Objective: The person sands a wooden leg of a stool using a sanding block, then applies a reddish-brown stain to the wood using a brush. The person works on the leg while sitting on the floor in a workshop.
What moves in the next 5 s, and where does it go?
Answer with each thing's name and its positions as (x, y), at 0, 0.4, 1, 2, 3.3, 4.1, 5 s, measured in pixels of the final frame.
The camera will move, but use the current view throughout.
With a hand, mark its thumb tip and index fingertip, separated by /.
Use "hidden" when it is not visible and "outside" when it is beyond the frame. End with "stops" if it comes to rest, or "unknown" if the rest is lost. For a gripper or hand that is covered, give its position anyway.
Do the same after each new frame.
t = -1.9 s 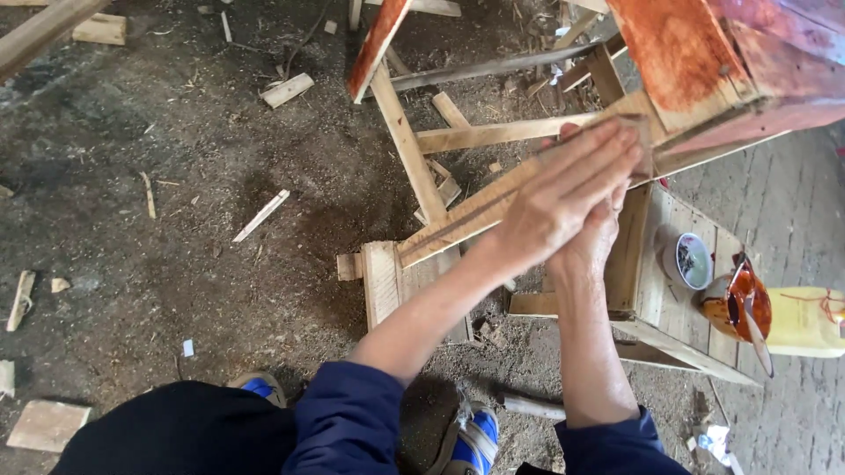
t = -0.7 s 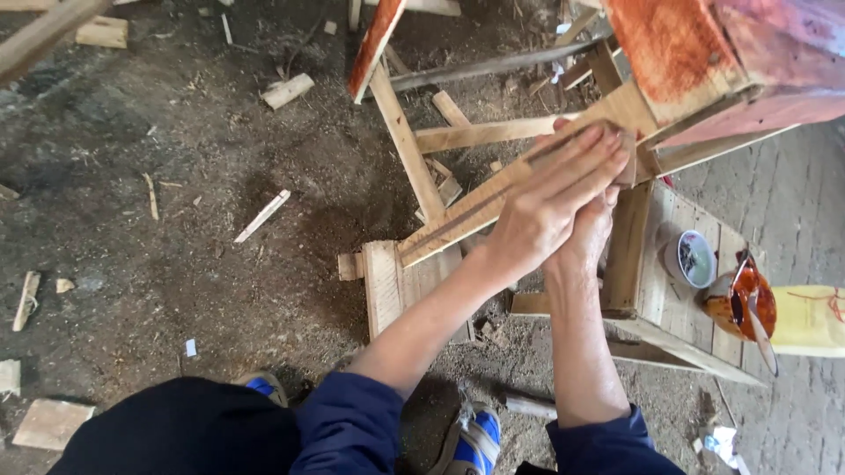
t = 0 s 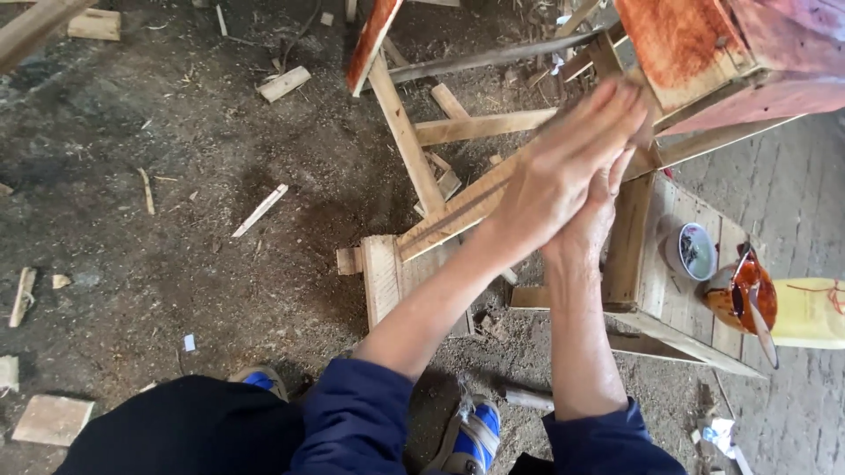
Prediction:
reddish-brown sandpaper: (638, 103) (630, 90) (588, 150) (621, 82) hidden (549, 130) (526, 159)
left hand: (623, 142)/(637, 106) (623, 127)/(630, 76) (593, 178)/(599, 144) (606, 125)/(636, 86) (488, 196)/(509, 159) (498, 187)/(524, 157) (513, 189)/(532, 157)
right hand: (613, 157)/(606, 119) (605, 146)/(615, 116) (596, 142)/(600, 120) (597, 144)/(595, 116) (624, 134)/(612, 126) (615, 143)/(599, 133) (598, 138)/(600, 106)

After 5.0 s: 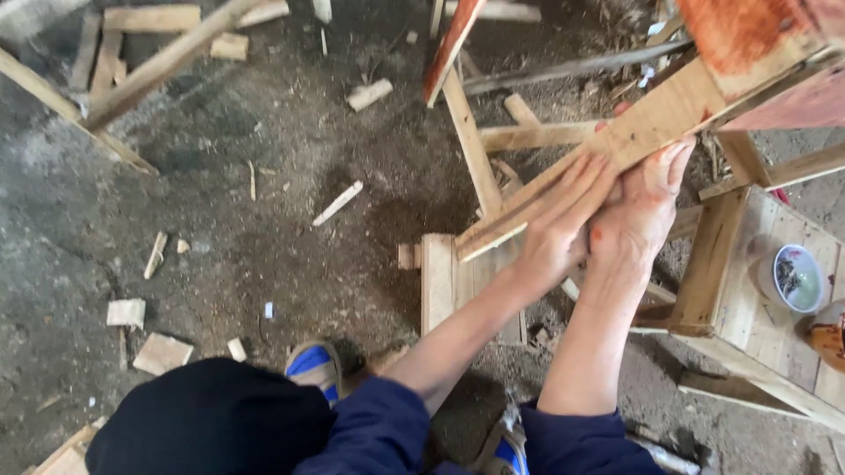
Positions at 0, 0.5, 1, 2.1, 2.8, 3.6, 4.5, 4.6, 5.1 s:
reddish-brown sandpaper: (597, 169) (563, 186) hidden hidden hidden (557, 169) (694, 113) (702, 95) (704, 106)
left hand: (582, 199)/(603, 167) (547, 226)/(567, 195) (517, 241)/(514, 200) (476, 260)/(462, 229) (515, 243)/(495, 211) (550, 200)/(576, 153) (656, 154)/(720, 116) (666, 140)/(731, 92) (671, 135)/(724, 78)
right hand: (678, 148)/(688, 115) (642, 150)/(686, 110) (662, 149)/(691, 114) (663, 149)/(684, 113) (669, 150)/(691, 115) (695, 143)/(684, 133) (659, 144)/(654, 130) (658, 143)/(649, 135) (667, 142)/(657, 131)

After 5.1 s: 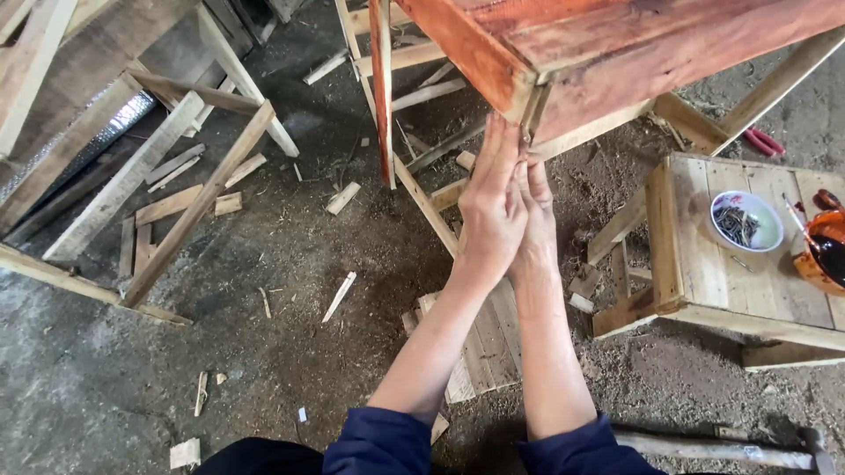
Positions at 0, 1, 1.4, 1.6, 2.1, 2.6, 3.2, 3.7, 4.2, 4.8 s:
reddish-brown sandpaper: (518, 135) (459, 231) (474, 216) (491, 224) (564, 228) (507, 223) (529, 186) (484, 249) (476, 283) (472, 307)
left hand: (518, 160)/(506, 116) (459, 234)/(455, 204) (466, 235)/(463, 197) (483, 241)/(480, 195) (463, 200)/(466, 175) (485, 193)/(495, 179) (488, 195)/(495, 181) (485, 195)/(490, 182) (481, 200)/(489, 186) (482, 202)/(484, 186)
right hand: (524, 164)/(511, 160) (518, 160)/(508, 168) (533, 173)/(518, 167) (573, 201)/(546, 194) (569, 223)/(568, 204) (500, 246)/(503, 217) (512, 210)/(532, 183) (479, 258)/(489, 237) (472, 310)/(480, 273) (480, 300)/(478, 294)

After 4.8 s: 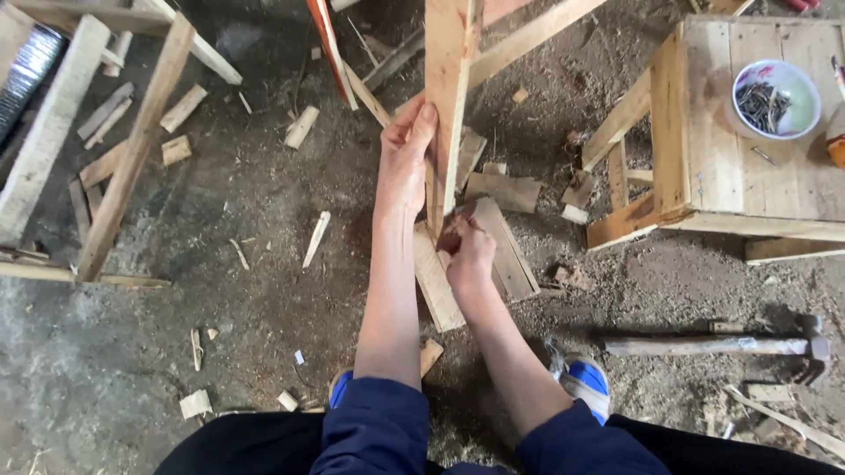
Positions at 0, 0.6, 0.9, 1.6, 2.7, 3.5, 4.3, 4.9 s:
reddish-brown sandpaper: (454, 232) (462, 152) (464, 135) (469, 101) hidden (442, 223) (480, 188) (464, 182)
left hand: (432, 111)/(437, 88) (424, 102)/(438, 81) (426, 117)/(425, 89) (457, 118)/(418, 63) (470, 122)/(424, 67) (465, 129)/(420, 75) (464, 129)/(419, 79) (463, 118)/(421, 70)
right hand: (463, 223)/(459, 218) (463, 169)/(456, 142) (467, 134)/(461, 118) (468, 96)/(460, 60) (449, 218)/(441, 170) (438, 237)/(434, 223) (476, 198)/(487, 164) (462, 189)/(451, 189)

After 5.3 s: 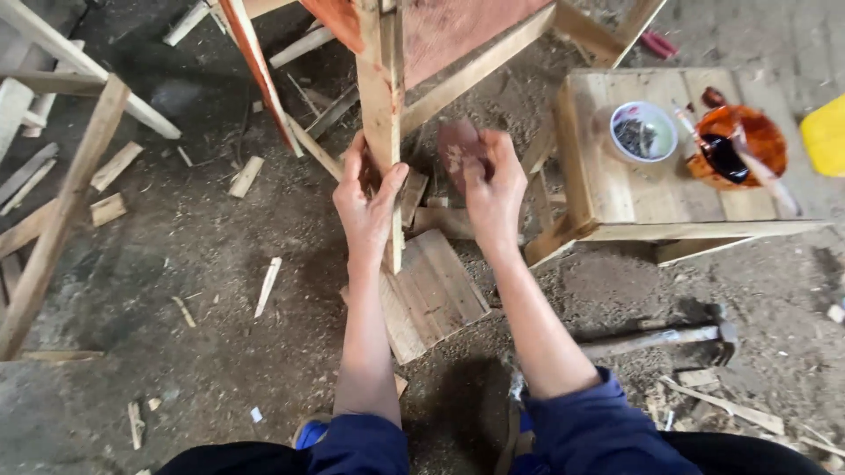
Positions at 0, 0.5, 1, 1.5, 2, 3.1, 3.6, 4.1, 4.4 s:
reddish-brown sandpaper: (461, 150) (447, 147) outside (793, 179) (827, 178) stops
stained white-handled brush: (762, 172) (762, 172) (762, 172) (762, 172) (759, 167) (779, 200) (805, 202) (790, 206) (814, 220)
left hand: (409, 166)/(368, 131) (395, 150)/(340, 111) (403, 154)/(357, 116) (527, 162)/(515, 131) (683, 107)/(661, 101) (662, 106)/(669, 106) (661, 114)/(668, 113) (666, 111)/(670, 112) (652, 103)/(658, 100)
right hand: (476, 163)/(472, 143) (465, 158)/(459, 145) outside (826, 158)/(818, 149) (763, 184)/(781, 152) (816, 236)/(805, 223) outside/(820, 239) (819, 251)/(808, 244) outside

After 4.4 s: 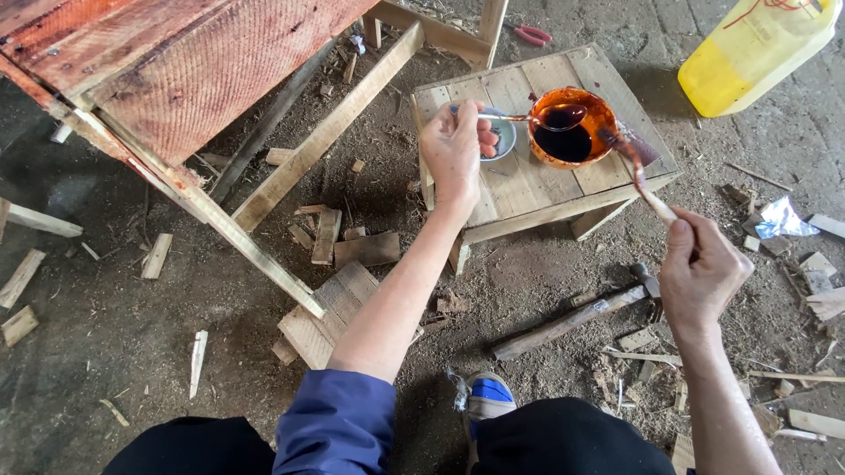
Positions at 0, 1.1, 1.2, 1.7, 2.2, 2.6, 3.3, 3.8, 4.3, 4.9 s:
stained white-handled brush: (642, 182) (620, 175) (619, 186) (651, 184) (563, 179) (308, 256) (311, 233) (298, 200) (329, 223) (275, 217)
metal spoon: (526, 119) (529, 126) (526, 117) (524, 118) (506, 129) stops
left hand: (478, 106)/(483, 102) (489, 111)/(494, 109) (482, 109)/(488, 105) (500, 106)/(507, 109) (505, 127)/(484, 102) (86, 324)/(51, 316) (92, 321)/(72, 313) (88, 331)/(63, 325) (59, 347)/(35, 344) (54, 353)/(31, 350)
right hand: (679, 215)/(675, 206) (656, 213)/(654, 199) (661, 223)/(659, 209) (686, 219)/(678, 204) (593, 231)/(574, 197) (374, 266)/(349, 252) (362, 257)/(354, 271) (365, 237)/(363, 241) (391, 245)/(384, 264) (345, 245)/(324, 244)

